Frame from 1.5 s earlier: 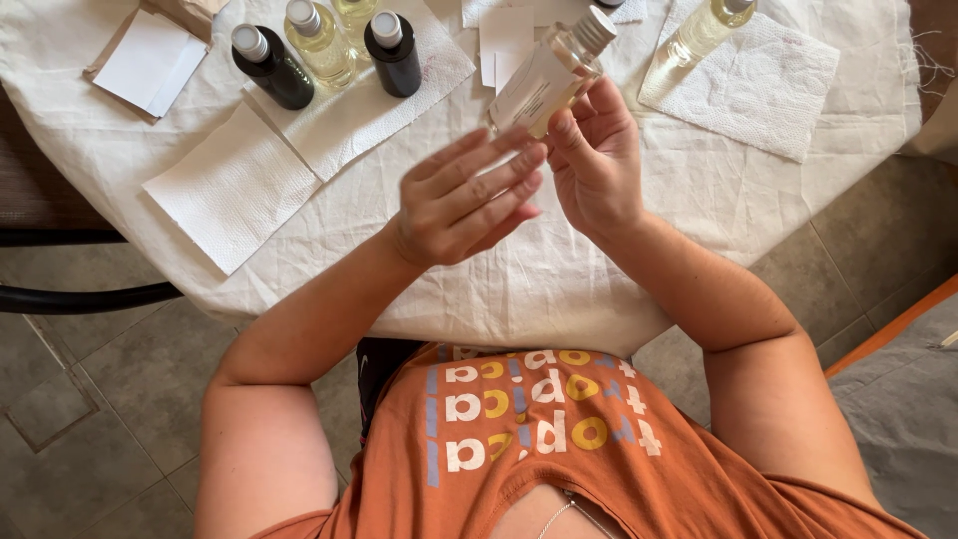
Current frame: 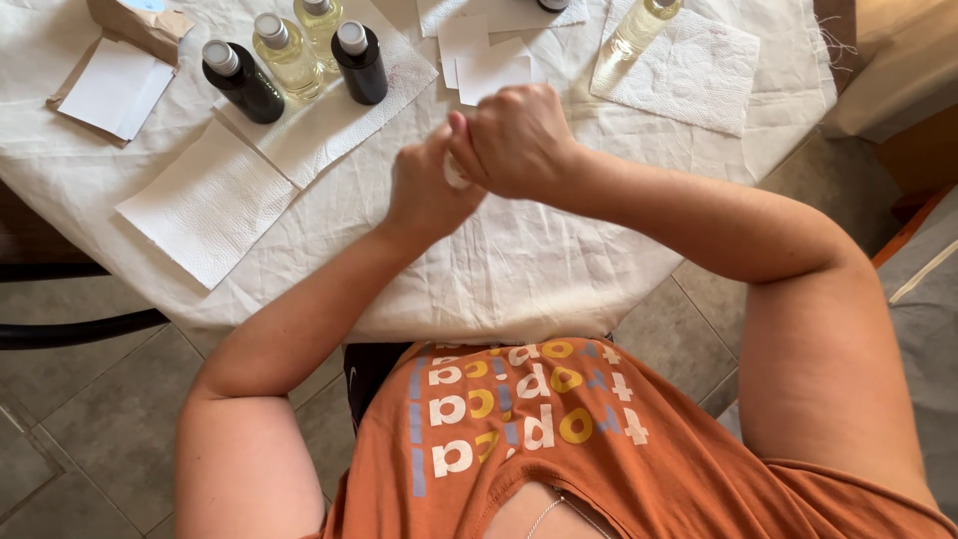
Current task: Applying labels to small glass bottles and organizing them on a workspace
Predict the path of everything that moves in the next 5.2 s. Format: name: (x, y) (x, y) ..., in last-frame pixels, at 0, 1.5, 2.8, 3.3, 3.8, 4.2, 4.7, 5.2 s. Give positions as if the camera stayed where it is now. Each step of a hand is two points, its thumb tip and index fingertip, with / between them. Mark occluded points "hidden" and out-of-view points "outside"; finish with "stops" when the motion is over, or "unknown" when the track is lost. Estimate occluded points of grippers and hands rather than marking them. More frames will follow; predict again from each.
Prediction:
bunch of white label papers: (485, 63) (485, 63) (497, 63) (523, 24) (496, 27) (482, 32) (477, 25) (486, 36)
single white paper slip: hidden hidden hidden (541, 74) (502, 119) stops
left hand: (491, 162)/(470, 158) (499, 186)/(499, 183) (453, 100)/(443, 64) (482, 103)/(463, 47) (479, 51)/(479, 35) (464, 49)/(469, 31) (449, 23)/(455, 22) (475, 44)/(478, 28)
right hand: (448, 117)/(493, 153) (526, 34)/(549, 11) (504, 46)/(510, 39) (530, 17)/(539, 0) (503, 40)/(512, 30) (522, 30)/(521, 14) (523, 16)/(531, 5) (506, 36)/(523, 24)

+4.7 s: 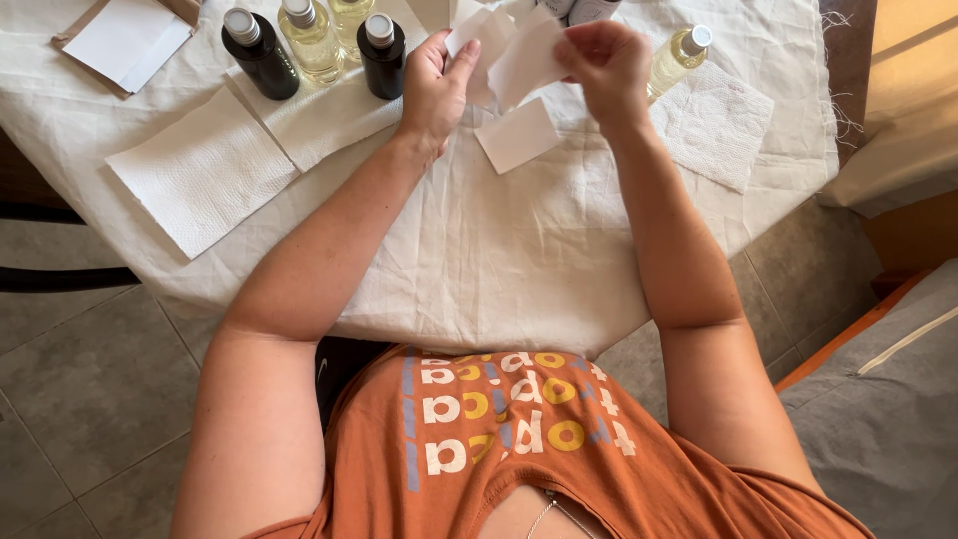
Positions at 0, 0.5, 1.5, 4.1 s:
bunch of white label papers: (507, 49) (513, 62) (514, 89) outside
left hand: (479, 40)/(485, 40) (501, 65)/(507, 50) (516, 67)/(531, 69) (530, 223)/(527, 198)
right hand: (553, 46)/(563, 37) (533, 62)/(552, 54) (528, 63)/(542, 47) outside

